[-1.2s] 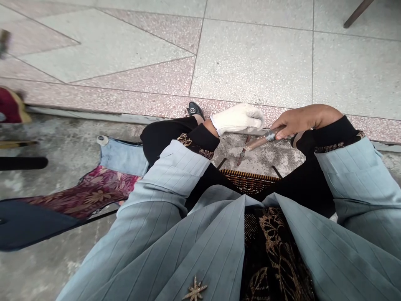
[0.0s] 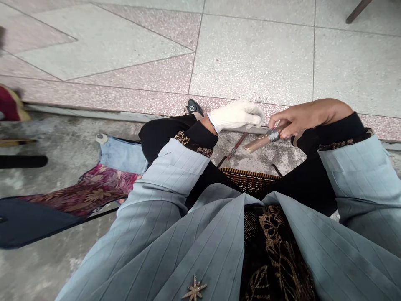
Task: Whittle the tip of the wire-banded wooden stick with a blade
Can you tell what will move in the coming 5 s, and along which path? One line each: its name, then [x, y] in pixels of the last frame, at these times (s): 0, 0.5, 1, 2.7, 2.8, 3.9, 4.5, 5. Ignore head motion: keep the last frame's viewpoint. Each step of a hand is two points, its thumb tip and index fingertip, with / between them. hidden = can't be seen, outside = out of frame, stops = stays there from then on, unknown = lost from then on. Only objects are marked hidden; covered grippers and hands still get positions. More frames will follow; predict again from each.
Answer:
wire-banded wooden stick: [284, 83] [283, 83] hidden [278, 129] [280, 107] [281, 108] [283, 93] [284, 82]
small grey blade: [260, 116] [264, 111] hidden [262, 106] hidden hidden hidden [264, 112]
left hand: [260, 123]/[259, 125] [264, 119]/[265, 121] [263, 129]/[261, 132] [260, 113]/[261, 116] [258, 104]/[258, 106] [261, 109]/[262, 111] [260, 124]/[261, 127] [272, 117]/[266, 121]

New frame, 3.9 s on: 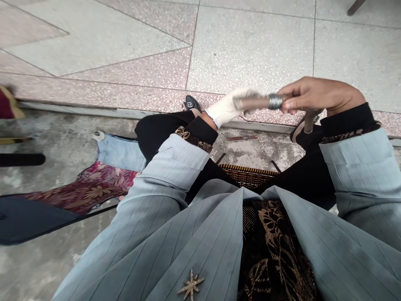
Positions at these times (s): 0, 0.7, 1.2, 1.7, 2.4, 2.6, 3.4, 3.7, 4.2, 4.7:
wire-banded wooden stick: [280, 102] [282, 87] [283, 75] [277, 128] [270, 98] [270, 119] [274, 109] [279, 94] [293, 62] hidden
small grey blade: hidden hidden [263, 107] [259, 110] [255, 101] [254, 98] hidden hidden [263, 96] [261, 106]
left hand: [260, 104]/[260, 106] [259, 119]/[259, 122] [270, 112]/[264, 116] [256, 116]/[256, 119] [256, 109]/[254, 114] [254, 105]/[252, 109] [260, 111]/[258, 117] [257, 100]/[253, 104] [272, 103]/[263, 108] [261, 116]/[258, 117]

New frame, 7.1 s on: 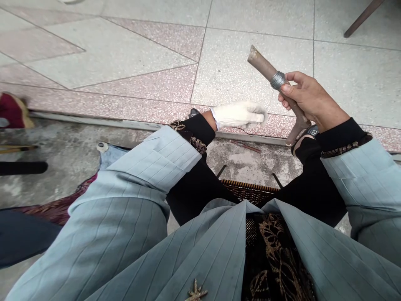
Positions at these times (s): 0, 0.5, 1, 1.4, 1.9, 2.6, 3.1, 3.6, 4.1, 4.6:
wire-banded wooden stick: [283, 86] [278, 128] [293, 81] [275, 125] [288, 81] [272, 124] [278, 91] [275, 123] [281, 85] [269, 126]
small grey blade: [264, 114] [259, 115] [260, 112] [258, 107] [261, 111] [259, 111] [259, 116] [256, 111] [259, 116] [257, 116]
left hand: [267, 122]/[262, 126] [264, 123]/[258, 124] [268, 122]/[259, 124] [263, 119]/[256, 120] [266, 119]/[259, 121] [259, 117]/[258, 118] [263, 122]/[258, 127] [256, 116]/[254, 119] [262, 120]/[256, 124] [257, 121]/[255, 124]
right hand: [273, 89]/[276, 85] [275, 133]/[268, 126] [282, 84]/[288, 76] [275, 131]/[271, 126] [280, 83]/[281, 78] [270, 128]/[264, 124] [273, 97]/[273, 90] [273, 131]/[267, 125] [273, 84]/[276, 85] [271, 134]/[268, 128]

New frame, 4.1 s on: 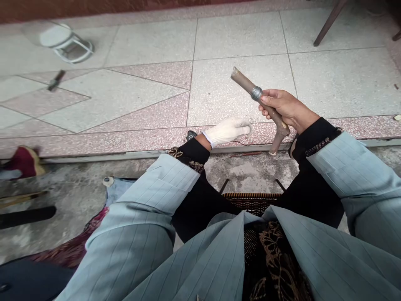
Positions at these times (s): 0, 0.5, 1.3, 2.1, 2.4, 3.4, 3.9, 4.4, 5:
wire-banded wooden stick: [262, 99] [258, 136] [262, 140] [260, 111] [260, 145] [260, 137] [262, 102] [263, 137] [263, 126]
right hand: [254, 99]/[257, 99] [261, 143]/[258, 138] [259, 144]/[263, 142] [260, 117]/[258, 109] [266, 148]/[258, 145] [262, 141]/[259, 141] [259, 109]/[259, 110] [264, 144]/[259, 142] [266, 131]/[267, 132]

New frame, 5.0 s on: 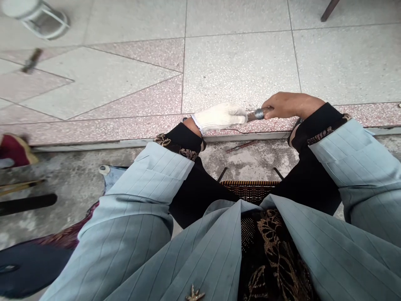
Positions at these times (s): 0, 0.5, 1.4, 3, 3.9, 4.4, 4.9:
wire-banded wooden stick: [262, 113] [257, 108] [259, 89] [264, 103] [264, 109] [260, 94] [266, 114]
left hand: [245, 122]/[242, 126] [242, 111]/[242, 115] [250, 112]/[243, 118] unknown
right hand: [265, 118]/[266, 120] [255, 120]/[256, 116] [253, 98]/[258, 101] [263, 117]/[261, 117] [259, 118]/[266, 117] [256, 107]/[260, 107] [264, 122]/[266, 119]

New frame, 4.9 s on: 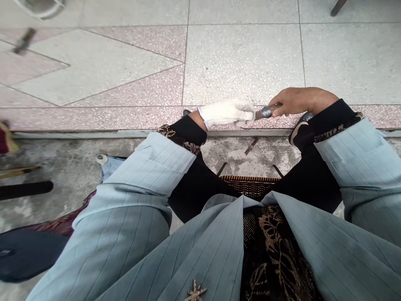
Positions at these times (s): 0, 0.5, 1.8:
wire-banded wooden stick: [269, 110] [273, 127] [271, 77]
small grey blade: [252, 113] [251, 113] [252, 96]
left hand: [257, 120]/[251, 122] [251, 121]/[250, 123] [253, 99]/[255, 101]
right hand: [267, 118]/[269, 115] [271, 137]/[272, 136] [262, 77]/[270, 85]

